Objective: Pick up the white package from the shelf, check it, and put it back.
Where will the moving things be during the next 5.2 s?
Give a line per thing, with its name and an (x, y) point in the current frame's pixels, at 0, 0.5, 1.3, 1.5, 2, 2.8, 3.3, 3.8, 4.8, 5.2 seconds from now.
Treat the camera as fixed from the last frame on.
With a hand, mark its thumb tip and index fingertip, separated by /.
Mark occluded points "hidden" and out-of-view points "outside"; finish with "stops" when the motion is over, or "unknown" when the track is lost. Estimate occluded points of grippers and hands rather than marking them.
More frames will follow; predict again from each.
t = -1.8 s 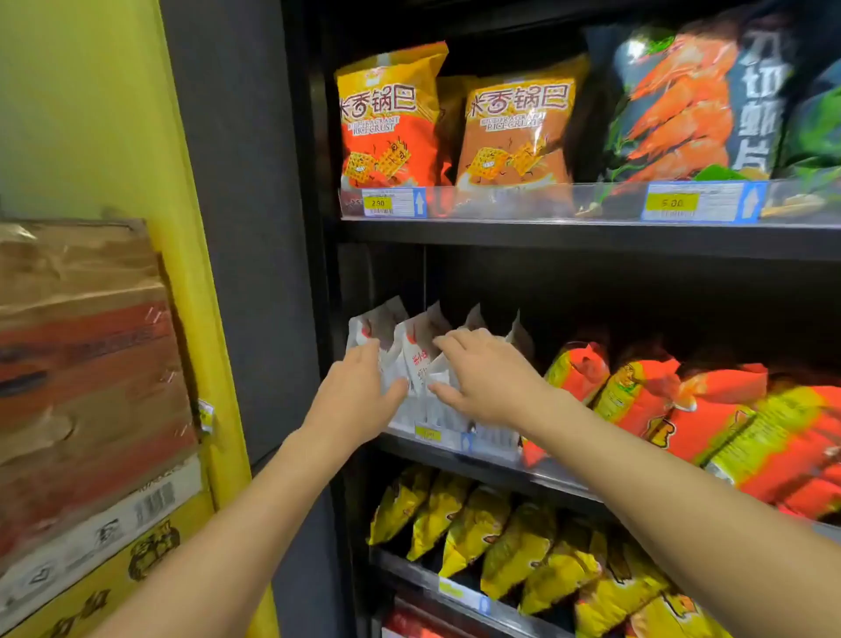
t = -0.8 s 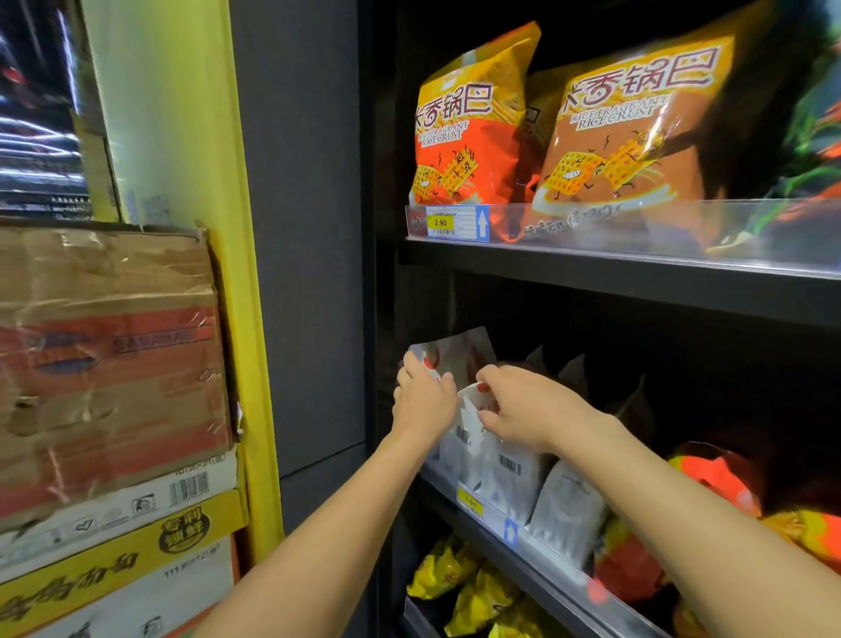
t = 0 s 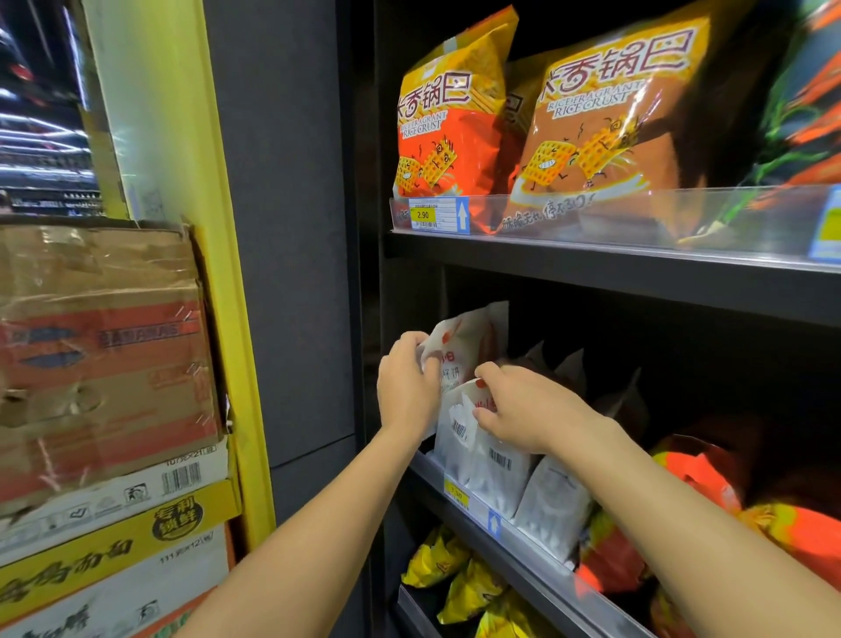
white shrimp cracker package: (457, 355) (428, 343) (236, 438) (260, 435) (213, 438) (258, 421) (279, 407) (242, 389) (246, 398) (264, 391)
left hand: (434, 351)/(433, 340) (385, 316)/(390, 311) (27, 363)/(123, 378) outside/(47, 419) (86, 481)/(145, 436) (177, 427)/(207, 428) (171, 415)/(198, 403) (298, 467)/(235, 363) (130, 452)/(187, 418) (145, 414)/(193, 405)
right hand: (472, 401)/(473, 372) (470, 390)/(467, 357) (299, 421)/(319, 413) (354, 443)/(307, 441) (296, 425)/(300, 424) (331, 391)/(324, 402) (350, 387)/(333, 381) (281, 431)/(287, 375) (354, 389)/(324, 392) (353, 375)/(340, 375)

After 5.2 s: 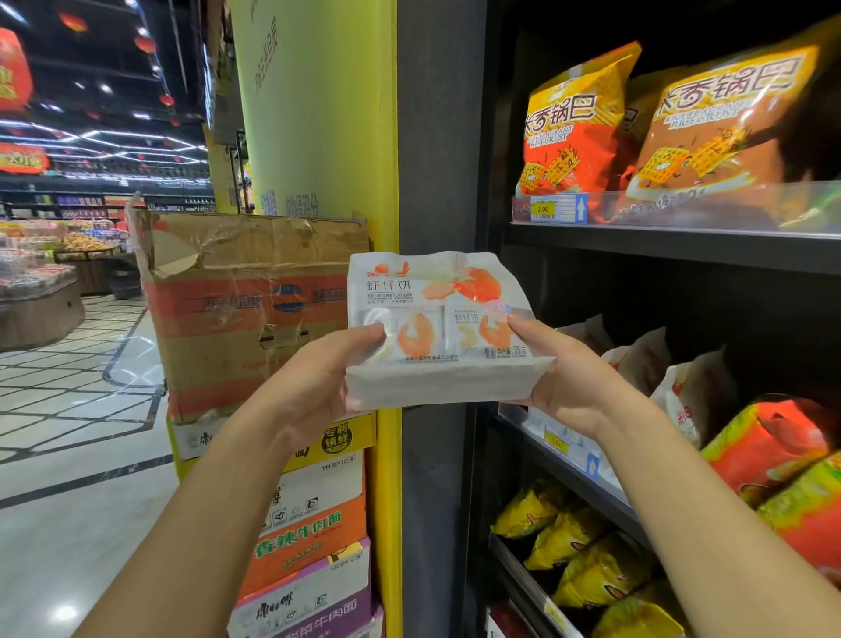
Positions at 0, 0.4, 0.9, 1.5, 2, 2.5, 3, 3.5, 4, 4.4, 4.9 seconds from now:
white shrimp cracker package: (442, 329) (437, 312) (456, 310) (481, 305) (513, 334) (552, 333) (552, 342) (542, 348) stops
white shrimp cracker package: (582, 338) (582, 338) (582, 338) (558, 362) (560, 359) (562, 355) (561, 350) (552, 349) (557, 341) (566, 345) (605, 320)
left hand: (384, 332)/(399, 333) (392, 361)/(385, 327) (447, 354)/(401, 308) (482, 351)/(438, 309) (516, 383)/(477, 339) (550, 367)/(517, 326) (560, 366)/(526, 342) (537, 377)/(504, 345) (564, 385)/(538, 355) (584, 395)/(537, 366) (581, 367)/(553, 333)
right hand: (507, 319)/(489, 324) (505, 341)/(492, 333) (535, 364)/(526, 319) (564, 382)/(562, 345) (577, 388)/(575, 353) (576, 389)/(576, 354) (578, 393)/(577, 353) (573, 395)/(570, 358) (583, 395)/(578, 355) (599, 408)/(593, 367) (612, 411)/(606, 370)

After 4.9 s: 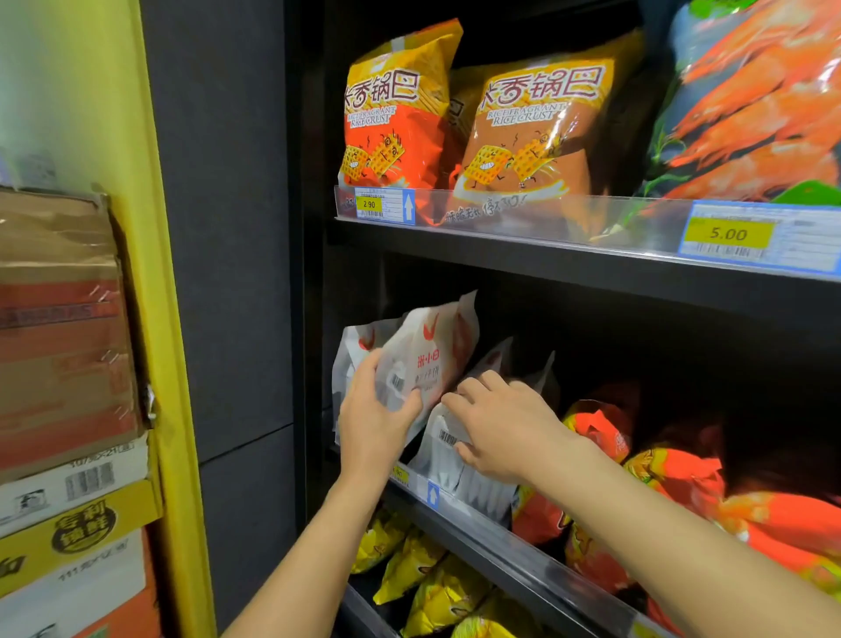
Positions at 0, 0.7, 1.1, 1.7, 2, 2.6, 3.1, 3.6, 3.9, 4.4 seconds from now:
white shrimp cracker package: (423, 362) (289, 389) (162, 437) (33, 528) outside outside outside outside outside outside
left hand: (418, 387)/(388, 349) (236, 416)/(187, 373) outside/(6, 439) outside outside outside outside outside outside outside
right hand: (449, 435)/(443, 388) (380, 403)/(392, 364) (268, 425)/(260, 413) (232, 494)/(198, 487) (233, 477)/(121, 487) (106, 506)/(121, 485) outside/(157, 459) outside (53, 574)/(104, 483) (118, 515)/(111, 500)

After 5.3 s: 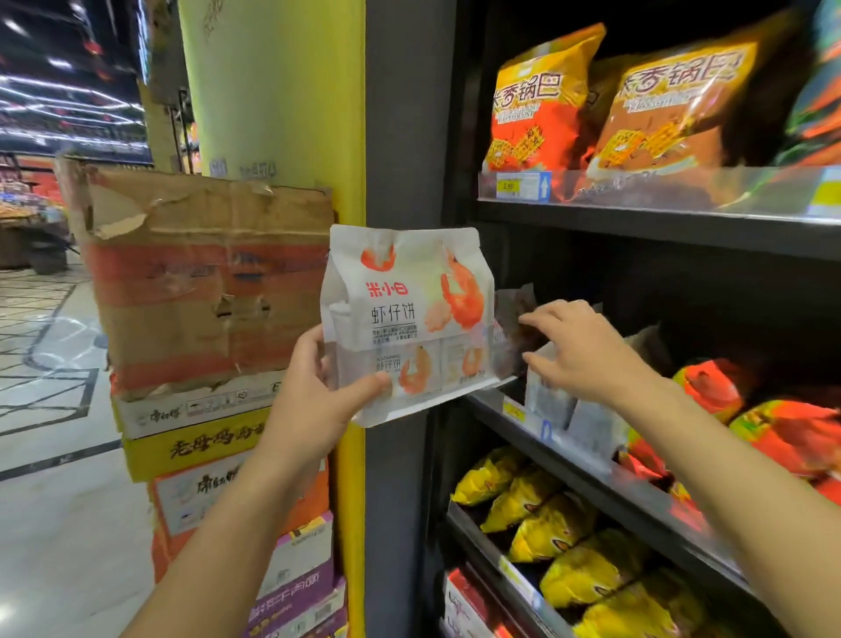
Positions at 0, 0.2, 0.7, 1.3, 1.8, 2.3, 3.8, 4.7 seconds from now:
white shrimp cracker package: (411, 324) (443, 317) (485, 323) (532, 332) (536, 344) (542, 341) stops
white shrimp cracker package: (549, 388) (549, 388) (576, 364) (566, 356) (569, 350) (569, 343) (500, 363) (288, 487)
left hand: (388, 376)/(352, 323) (433, 361)/(395, 312) (481, 362)/(448, 317) (532, 364)/(504, 321) (543, 379)/(505, 339) (582, 376)/(543, 337) (405, 384)/(392, 336) (285, 455)/(284, 423)
right hand: (522, 353)/(518, 314) (545, 358)/(534, 308) (566, 372)/(561, 336) (577, 377)/(575, 339) (578, 378)/(573, 337) (595, 386)/(596, 346) (529, 351)/(525, 332) (420, 423)/(393, 432)

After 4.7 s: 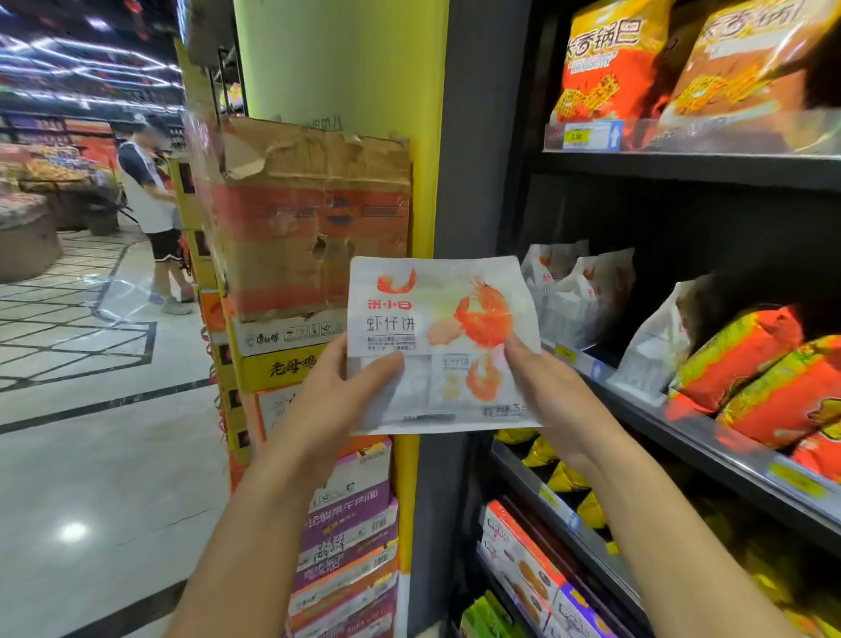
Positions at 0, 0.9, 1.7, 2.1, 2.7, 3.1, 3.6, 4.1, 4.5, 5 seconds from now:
white shrimp cracker package: (443, 345) (427, 356) (410, 323) (413, 310) (442, 351) (457, 318) (525, 282) (581, 280) (623, 291) (630, 305)
white shrimp cracker package: (661, 342) (661, 342) (661, 342) (661, 342) (661, 342) (661, 342) (661, 342) (641, 365) stops
left hand: (402, 350)/(392, 332) (349, 333)/(370, 342) (449, 388)/(386, 332) (395, 377)/(381, 326) (365, 345)/(386, 335) (414, 360)/(412, 333) (502, 322)/(477, 282) (570, 319)/(541, 274) (621, 324)/(586, 286) (642, 342)/(598, 306)
right hand: (506, 334)/(475, 348) (480, 335)/(461, 343) (465, 355)/(438, 334) (482, 358)/(492, 341) (511, 330)/(492, 344) (529, 343)/(512, 335) (619, 313)/(613, 275) (664, 329)/(669, 298) (681, 332)/(686, 304) (684, 338)/(688, 306)

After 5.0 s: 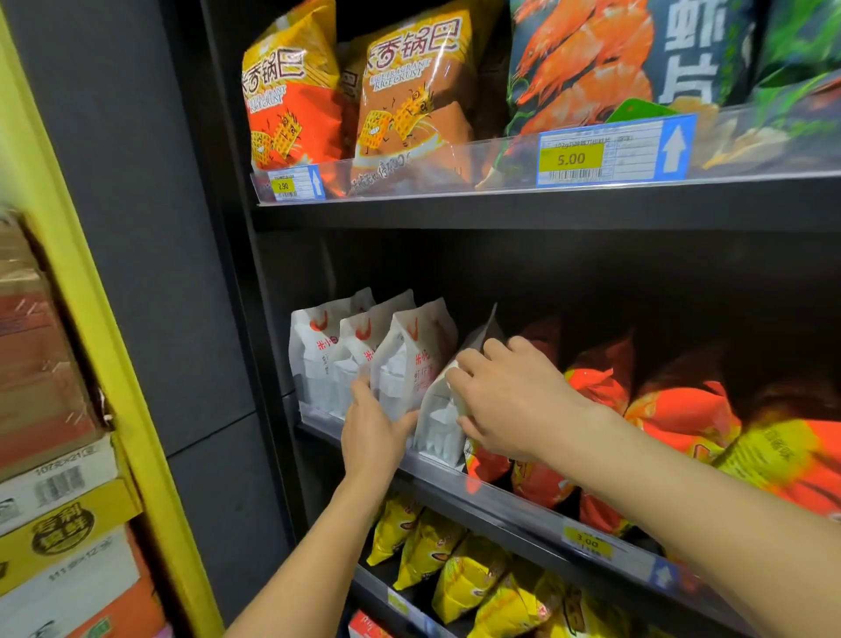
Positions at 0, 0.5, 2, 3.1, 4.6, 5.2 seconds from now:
white shrimp cracker package: (448, 408) (448, 410) (337, 371) (37, 630) outside outside
left hand: (427, 403)/(375, 372) (410, 393)/(370, 362) (316, 397)/(267, 367) outside outside outside
right hand: (447, 406)/(447, 362) (441, 399)/(434, 357) (424, 383)/(435, 377) (194, 608)/(219, 552) (64, 630)/(134, 537) outside

